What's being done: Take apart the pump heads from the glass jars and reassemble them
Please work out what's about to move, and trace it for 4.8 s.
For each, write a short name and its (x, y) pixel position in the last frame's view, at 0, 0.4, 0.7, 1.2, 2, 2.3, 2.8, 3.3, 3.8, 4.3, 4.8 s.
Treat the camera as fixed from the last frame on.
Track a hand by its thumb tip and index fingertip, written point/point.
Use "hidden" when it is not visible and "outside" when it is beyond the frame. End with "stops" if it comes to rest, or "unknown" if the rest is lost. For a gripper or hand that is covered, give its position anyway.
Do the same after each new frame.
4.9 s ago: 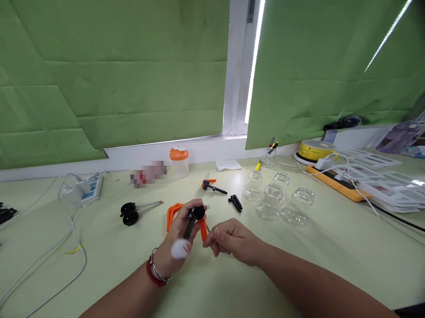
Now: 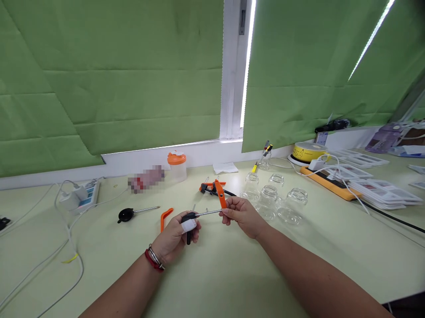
black pump cap with metal tube: (190, 219) (181, 213) (181, 214) (180, 214) (190, 225) (192, 231) (194, 236) (179, 218) (174, 216) (177, 218) (188, 224)
orange pump lever: (220, 194) (223, 191) (213, 206) (215, 201) (208, 221) (206, 226) (203, 230) (189, 210) (183, 208) (186, 209) (197, 218)
thin metal pin: (190, 219) (190, 219) (190, 219) (190, 219) (190, 219) (190, 219) (190, 219) (190, 219) (191, 217) (194, 231) (195, 251)
left hand: (200, 222)/(198, 218) (192, 220)/(189, 210) (194, 221)/(190, 211) (193, 221)/(189, 211) (205, 235)/(200, 221) (207, 240)/(204, 227) (191, 213)/(206, 227) (177, 205)/(184, 209) (171, 205)/(175, 206) (174, 206)/(180, 209) (186, 210)/(193, 214)
right hand: (222, 210)/(224, 209) (226, 208)/(226, 207) (222, 220)/(222, 220) (225, 214)/(223, 213) (219, 232)/(218, 231) (219, 239)/(217, 237) (218, 243)/(217, 242) (210, 232)/(206, 234) (193, 237)/(184, 228) (203, 250)/(185, 245) (193, 270)/(188, 271)

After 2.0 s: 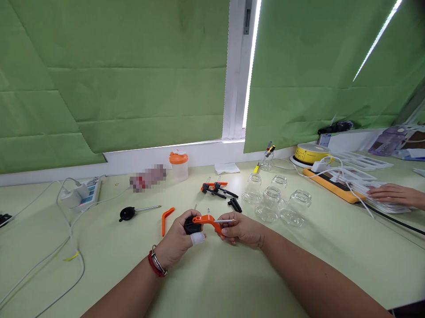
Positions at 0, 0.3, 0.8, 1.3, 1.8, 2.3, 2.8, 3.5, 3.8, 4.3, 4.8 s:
black pump cap with metal tube: (192, 225) (194, 231) (197, 236) (181, 218) (176, 215) (178, 217) (190, 224) (208, 236) (207, 237) (205, 237) (204, 238)
orange pump lever: (209, 221) (208, 226) (205, 231) (191, 210) (185, 207) (187, 209) (199, 218) (206, 228) (205, 230) (202, 230) (201, 230)
thin metal pin: hidden hidden hidden (192, 217) (192, 217) (195, 231) (197, 251) (205, 216) (203, 219) hidden hidden
left hand: (207, 236)/(203, 221) (209, 241)/(206, 227) (194, 213)/(208, 228) (179, 205)/(186, 209) (173, 205)/(177, 206) (176, 206)/(182, 209) (188, 209)/(195, 214) (204, 216)/(212, 229) stops
right hand: (221, 233)/(220, 232) (222, 240)/(219, 238) (220, 244)/(219, 243) (212, 233)/(208, 234) (195, 237)/(185, 228) (205, 251)/(186, 245) (195, 270)/(189, 272) (206, 213)/(203, 207) (204, 218)/(200, 215) (204, 225)/(200, 228) (204, 229)/(200, 234)

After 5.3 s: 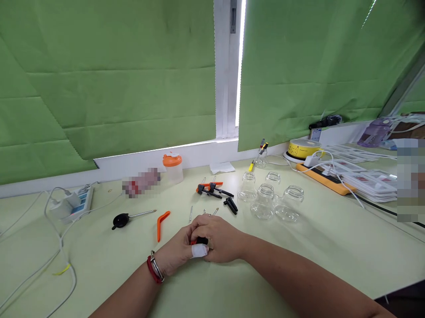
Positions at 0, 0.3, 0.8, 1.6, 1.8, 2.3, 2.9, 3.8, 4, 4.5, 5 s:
black pump cap with metal tube: (202, 241) (200, 236) (195, 228) (186, 219) (186, 219) (185, 219) (182, 221) stops
orange pump lever: (194, 242) (193, 235) (196, 217) (188, 208) stops
black plastic pump handle: (230, 206) (230, 206) (226, 202) (213, 215) (209, 221) (207, 223) (205, 223) (203, 225) (205, 226) (205, 226) (202, 228)
left hand: (210, 249)/(215, 231) (209, 241)/(212, 233) (201, 226)/(202, 220) (190, 216)/(192, 214) (190, 216)/(191, 215) (194, 221)/(191, 215) (196, 226)/(188, 210) (196, 225)/(186, 208) (196, 226)/(186, 207) (197, 227)/(188, 207) (189, 225)/(176, 204)
right hand: (201, 253)/(193, 247) (197, 249)/(192, 233) (229, 205)/(228, 204) (215, 217)/(209, 213) (212, 223)/(205, 223) (211, 226)/(204, 225) (209, 226)/(199, 224) (209, 228)/(199, 227) (208, 229)/(199, 227) (205, 231)/(198, 228) (204, 232)/(192, 228)

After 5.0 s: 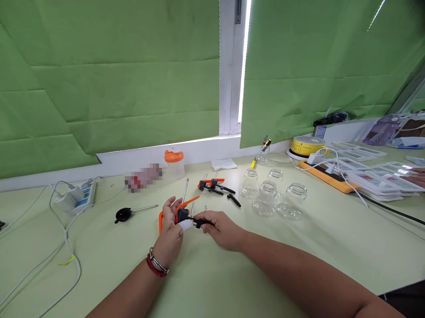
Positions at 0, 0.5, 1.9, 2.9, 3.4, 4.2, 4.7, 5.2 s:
black pump cap with metal tube: (183, 216) (188, 208) (195, 213) (196, 215) (193, 225) (197, 238) stops
orange pump lever: (187, 202) (184, 206) hidden hidden (186, 232) (185, 257) stops
black plastic pump handle: (203, 223) (202, 228) (203, 236) (202, 237) (199, 238) hidden hidden hidden
small metal screw: hidden hidden hidden hidden (214, 207) (209, 213) (211, 217) (199, 224)
left hand: (190, 220)/(178, 199) (204, 231)/(186, 196) (209, 250)/(196, 199) (210, 251)/(198, 201) (208, 244)/(196, 206) (195, 219)/(202, 220) (196, 219)/(203, 222) (197, 220)/(204, 224)
right hand: (206, 227)/(193, 222) (198, 230)/(194, 222) (197, 232)/(191, 225) (198, 232)/(192, 231) (213, 206)/(211, 206) (212, 215)/(209, 213) (213, 217)/(213, 219) (202, 226)/(199, 223)

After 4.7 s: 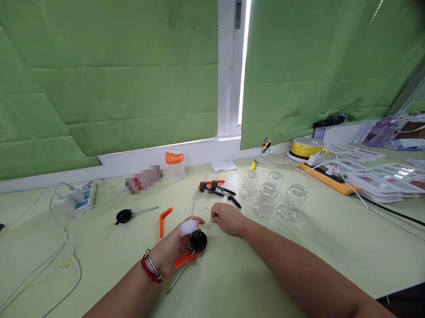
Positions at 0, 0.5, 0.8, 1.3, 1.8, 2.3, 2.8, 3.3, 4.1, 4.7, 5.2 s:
small metal screw: (211, 218) (200, 225) (201, 231) hidden hidden hidden hidden hidden hidden hidden hidden
left hand: (197, 221)/(204, 224) (198, 222)/(205, 226) (201, 226)/(203, 231) (202, 233)/(207, 233) stops
right hand: (213, 219)/(214, 220) (203, 227)/(200, 225) (202, 234)/(199, 231) (201, 243)/(199, 238) (202, 244)/(200, 237) (202, 245)/(200, 237) (204, 243)/(199, 236) (203, 244)/(200, 236) (204, 248)/(203, 234) stops

